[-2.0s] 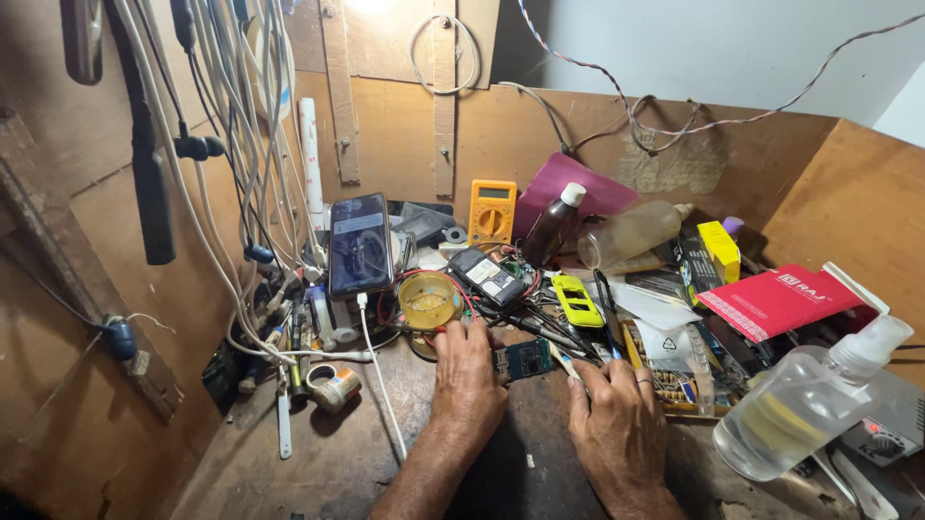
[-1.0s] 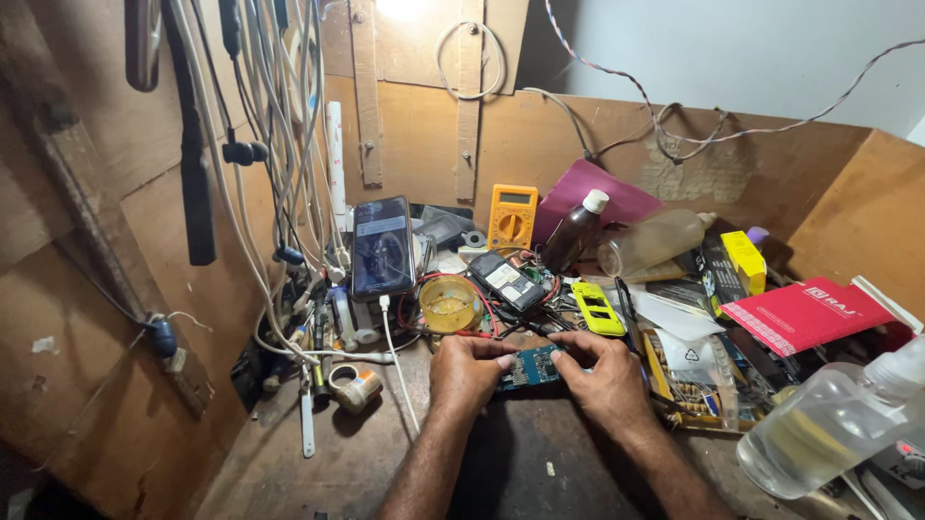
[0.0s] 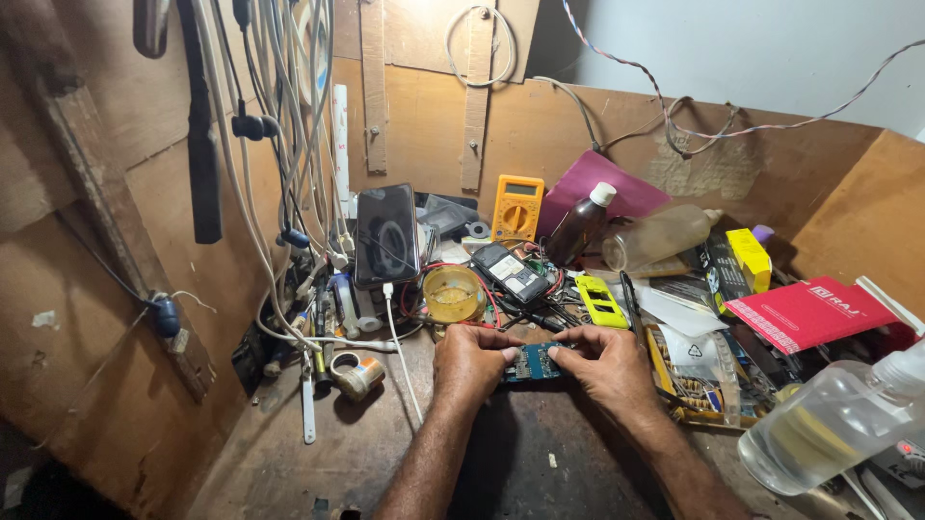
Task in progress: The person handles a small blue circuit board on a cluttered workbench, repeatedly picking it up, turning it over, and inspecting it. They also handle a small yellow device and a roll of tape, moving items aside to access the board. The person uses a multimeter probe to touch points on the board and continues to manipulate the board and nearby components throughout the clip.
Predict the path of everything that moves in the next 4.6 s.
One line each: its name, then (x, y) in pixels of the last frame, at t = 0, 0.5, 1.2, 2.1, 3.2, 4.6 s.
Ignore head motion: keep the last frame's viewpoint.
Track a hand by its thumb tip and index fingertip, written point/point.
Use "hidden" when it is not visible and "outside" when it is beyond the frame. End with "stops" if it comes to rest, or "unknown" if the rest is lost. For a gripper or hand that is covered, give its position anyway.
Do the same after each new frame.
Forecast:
blue circuit board: (532, 363) (534, 364) (534, 364) (541, 362) (560, 372) (547, 362)
left hand: (518, 355)/(515, 342) (518, 355)/(515, 343) (519, 354)/(517, 343) (515, 345)/(519, 339) (510, 310)/(502, 334) (638, 299)/(622, 276)
right hand: (555, 353)/(556, 341) (556, 354)/(556, 341) (557, 356)/(556, 344) (605, 344)/(609, 325) (551, 393)/(575, 365) (564, 399)/(574, 357)

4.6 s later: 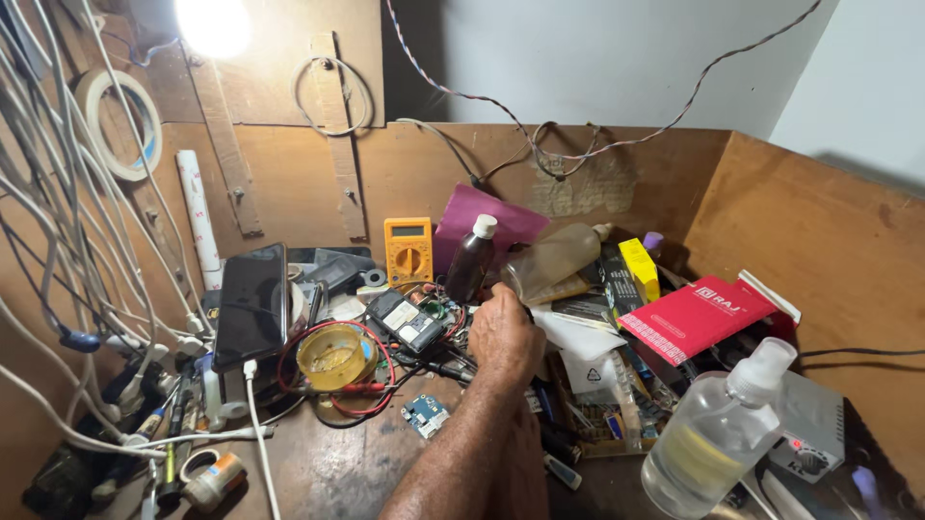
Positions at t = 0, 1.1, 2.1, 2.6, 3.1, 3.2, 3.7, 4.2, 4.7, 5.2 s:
blue circuit board: (429, 417) (445, 426) (454, 385) (430, 401) (438, 417) (437, 414) (437, 416) (432, 417) (418, 423) (428, 435)
round yellow plastic tub: (335, 358) (335, 358) (335, 358) (335, 358) (335, 358) (335, 358) (350, 358) (296, 290) (236, 342) (162, 360)
phone housing with keypad: hidden (372, 411) (426, 415) hidden hidden hidden hidden hidden hidden hidden
left hand: (524, 328)/(506, 307) (348, 382)/(358, 364) (389, 369)/(408, 365) (387, 375)/(403, 371) (337, 357)/(312, 342) (345, 355)/(292, 331) (343, 385)/(333, 334) (319, 323)/(289, 266) (262, 369)/(186, 287) (207, 382)/(115, 310)
right hand: (451, 455)/(456, 406) (430, 454)/(461, 411) (457, 392)/(469, 376) (407, 431)/(438, 391) (420, 439)/(451, 405) (418, 437)/(449, 402) (416, 428)/(444, 401) (411, 437)/(436, 409) (384, 451)/(402, 414) outside/(132, 517)

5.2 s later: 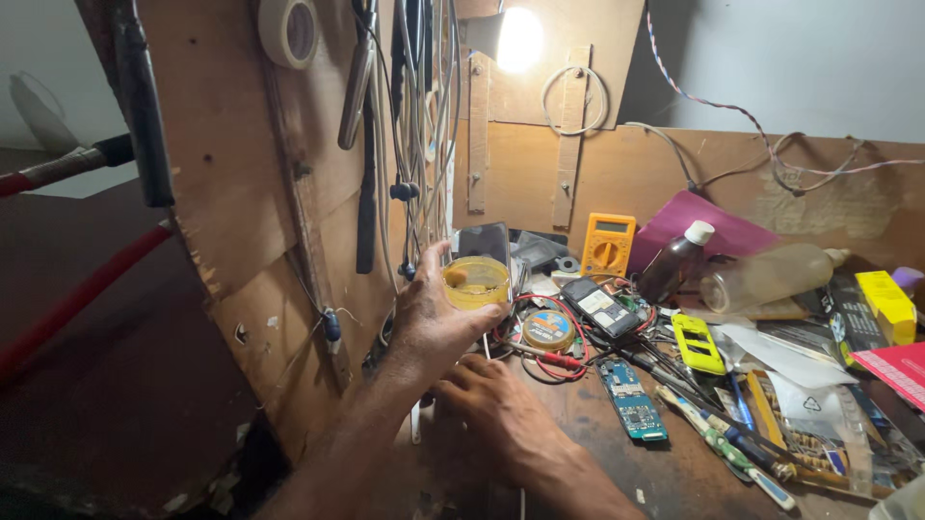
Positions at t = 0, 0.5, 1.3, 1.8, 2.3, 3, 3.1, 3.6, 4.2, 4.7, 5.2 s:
round yellow plastic tub: (476, 283) (482, 286) (510, 305) (515, 311) (520, 305) (584, 339) (583, 342) (575, 345) (582, 354) (606, 336) (586, 259)
round lid with blue and orange label: (548, 329) (548, 329) (547, 318) (552, 319) (571, 301) (608, 332) (604, 334) (583, 332) (583, 348) (599, 328) (590, 252)
left hand: (504, 307)/(445, 241) (509, 313)/(452, 248) (530, 338)/(479, 267) (541, 342)/(482, 276) (543, 333)/(490, 274) (613, 371)/(588, 313) (610, 376)/(592, 314) (584, 326)/(570, 317) (585, 335)/(586, 328) (617, 368)/(594, 282) (593, 275)/(571, 231)
right hand: (459, 426)/(432, 388) (446, 410)/(442, 385) (530, 340)/(561, 312) (538, 347)/(568, 310) (547, 326)/(594, 289) (594, 365)/(592, 308) (592, 372)/(588, 310) (586, 363)/(572, 308) (602, 326)/(587, 338) (618, 327)/(608, 340) (688, 350)/(704, 336)

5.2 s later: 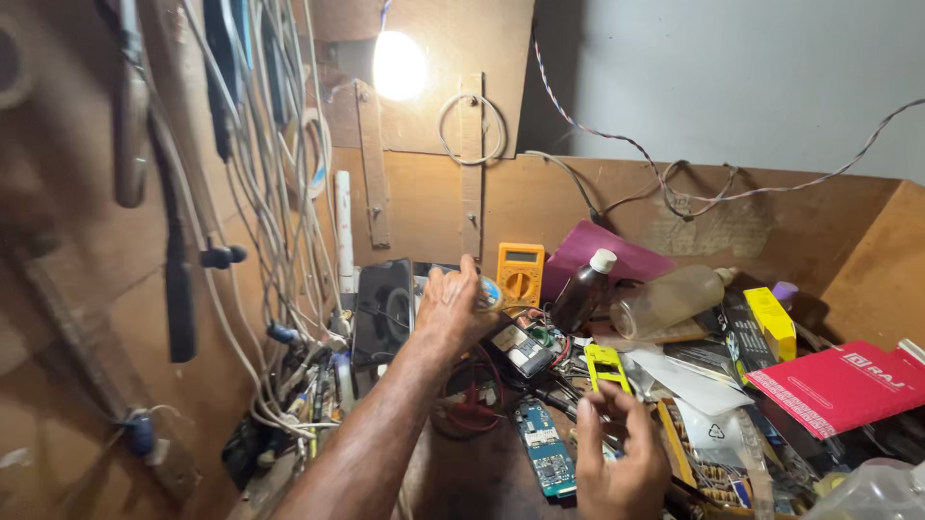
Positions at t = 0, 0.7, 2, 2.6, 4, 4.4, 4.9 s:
red multimeter probe: hidden hidden (564, 393) (586, 404) (463, 367) (466, 390) (443, 403)
black multimeter probe: hidden hidden hidden hidden hidden (545, 415) (576, 391)
left hand: (493, 316)/(466, 271) (467, 404)/(469, 390) (453, 411)/(465, 408) (476, 383)/(477, 383) (489, 372)/(487, 401) (511, 410)/(515, 411) (489, 406)/(486, 423)
right hand: (584, 400)/(600, 382) (583, 409)/(596, 397) (575, 433)/(582, 423) (602, 438)/(604, 431) (584, 412)/(574, 402) (575, 424)/(583, 417) (559, 385)/(550, 401)

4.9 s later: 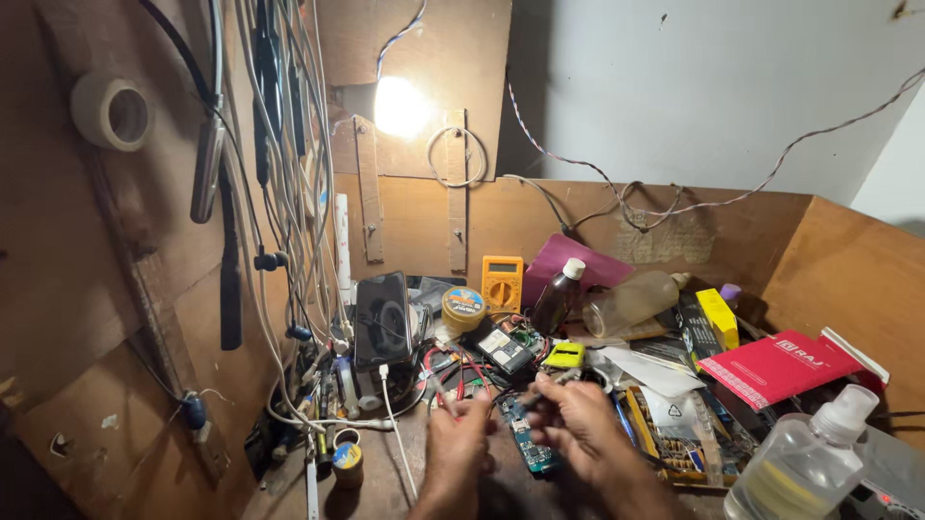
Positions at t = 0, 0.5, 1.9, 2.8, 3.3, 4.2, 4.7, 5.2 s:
red multimeter probe: (442, 396) (516, 385) (561, 375) (560, 382) (559, 373) (468, 395) (473, 406) (465, 410)
black multimeter probe: (556, 381) (546, 397) (569, 382) (568, 388) (569, 380) (575, 386) (562, 395) (574, 386)
left hand: (482, 396)/(480, 412) (528, 395)/(530, 399) (497, 315)/(499, 306) (506, 292)/(498, 287) (514, 298)/(489, 292) (481, 403)/(489, 414) (485, 411)/(485, 422) (476, 414)/(482, 419)
right hand: (541, 377)/(535, 392) (536, 415)/(535, 432) (556, 397)/(569, 414) (553, 401)/(574, 418) (558, 399)/(578, 413) (565, 400)/(570, 429) (555, 409)/(557, 433) (570, 402)/(561, 426)

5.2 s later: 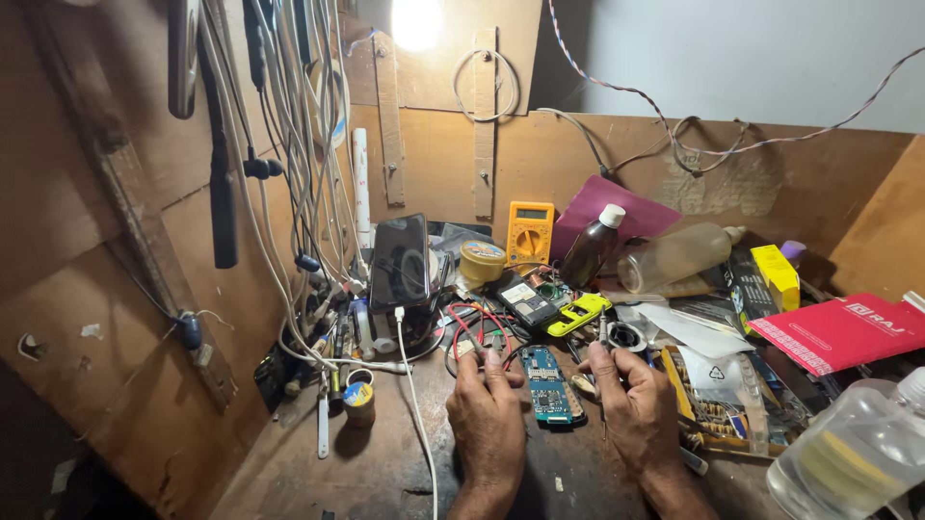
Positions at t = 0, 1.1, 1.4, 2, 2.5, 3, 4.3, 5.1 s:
red multimeter probe: (481, 351) (490, 337) (493, 329) (489, 338) stops
black multimeter probe: (603, 332) (594, 343) (603, 338) (616, 351) (609, 363) (611, 362) stops
left hand: (493, 355)/(499, 361) (513, 343)/(500, 341) (516, 343)/(499, 335) (514, 347)/(502, 349) (513, 345)/(499, 348) (514, 346)/(499, 346) (512, 350)/(496, 336) (514, 352)/(500, 350)
right hand: (596, 348)/(584, 374) (570, 358)/(575, 354) (572, 356)/(580, 352) (588, 366)/(591, 364) (584, 377)/(590, 372) (583, 379)/(588, 373) (582, 383)/(588, 380) (583, 383)/(591, 381)

